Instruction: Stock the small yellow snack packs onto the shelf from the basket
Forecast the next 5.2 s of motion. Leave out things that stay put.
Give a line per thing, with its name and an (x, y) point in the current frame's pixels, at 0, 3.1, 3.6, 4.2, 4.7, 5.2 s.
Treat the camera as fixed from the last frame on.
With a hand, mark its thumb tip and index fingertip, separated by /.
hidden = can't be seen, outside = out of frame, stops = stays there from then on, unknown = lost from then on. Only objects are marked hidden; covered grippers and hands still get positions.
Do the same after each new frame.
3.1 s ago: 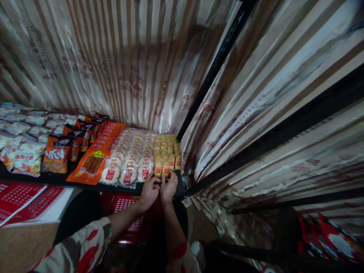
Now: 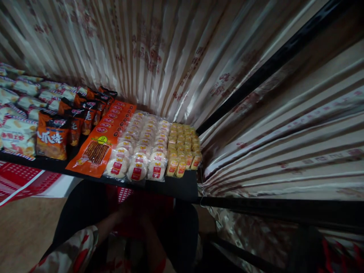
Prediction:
small yellow snack pack: hidden (138, 204) (142, 213) (149, 218) (158, 221) (167, 210)

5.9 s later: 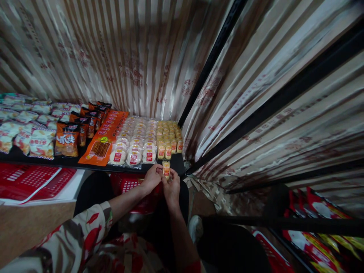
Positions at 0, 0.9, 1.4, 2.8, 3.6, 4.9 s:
small yellow snack pack: (166, 170) (173, 164) (176, 160) (177, 151) (176, 150) (175, 150)
left hand: (162, 174)/(164, 170) (166, 169)/(169, 166) (170, 166)/(173, 161) (168, 164)/(173, 157) (168, 161)/(173, 155) (166, 160)/(170, 156)
right hand: (164, 175)/(169, 170) (170, 170)/(174, 165) (173, 165)/(179, 159) (174, 155)/(179, 150) (174, 155)/(178, 151) (176, 157)/(176, 150)

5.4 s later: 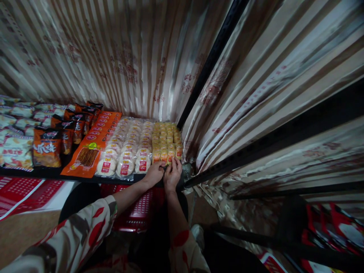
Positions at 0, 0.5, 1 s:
left hand: (161, 169)/(166, 164) (162, 169)/(167, 166) (164, 175)/(168, 174)
right hand: (172, 166)/(172, 157) (171, 168)/(167, 160) (169, 175)/(166, 167)

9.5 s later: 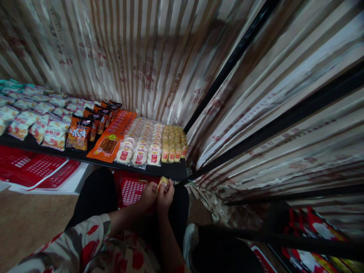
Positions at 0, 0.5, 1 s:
small yellow snack pack: (163, 183) (168, 176) (175, 171)
left hand: (158, 188)/(157, 191) (165, 182)/(164, 183) (168, 178)/(171, 176)
right hand: (165, 183)/(170, 179) (169, 179)/(172, 176) (172, 174)/(179, 171)

